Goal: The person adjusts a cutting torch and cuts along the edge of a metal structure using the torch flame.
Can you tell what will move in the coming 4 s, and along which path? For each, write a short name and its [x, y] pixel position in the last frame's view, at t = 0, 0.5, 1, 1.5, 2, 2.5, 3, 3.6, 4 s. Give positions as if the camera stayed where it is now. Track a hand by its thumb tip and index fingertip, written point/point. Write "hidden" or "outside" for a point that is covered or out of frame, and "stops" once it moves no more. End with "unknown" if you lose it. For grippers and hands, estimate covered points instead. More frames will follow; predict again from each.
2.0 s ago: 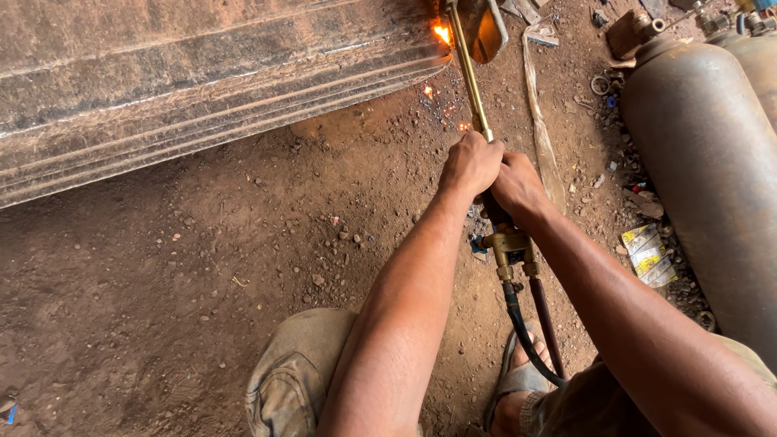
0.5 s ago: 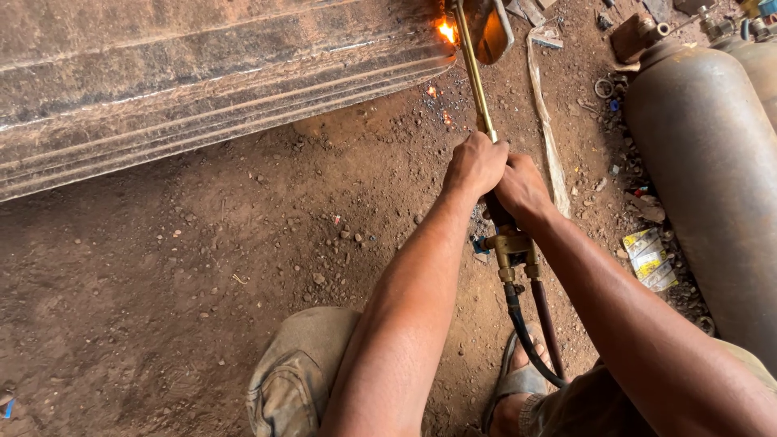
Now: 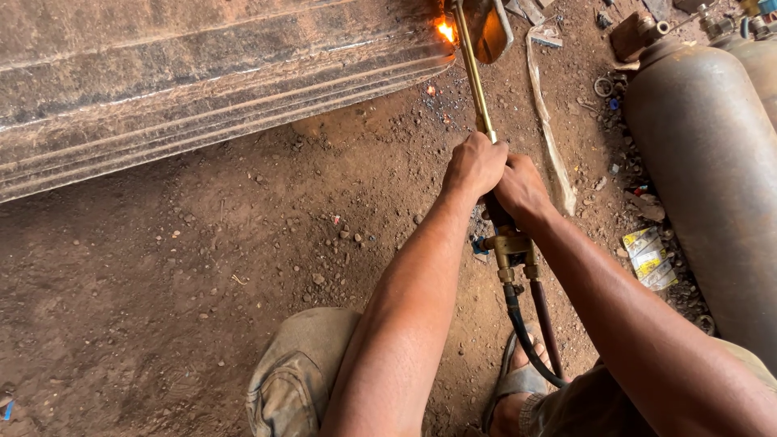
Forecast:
left hand: [497, 145]/[491, 156] [492, 140]/[486, 160] [493, 229]/[505, 233] [503, 231]/[514, 235] [456, 150]/[462, 176] [492, 153]/[484, 161] stops

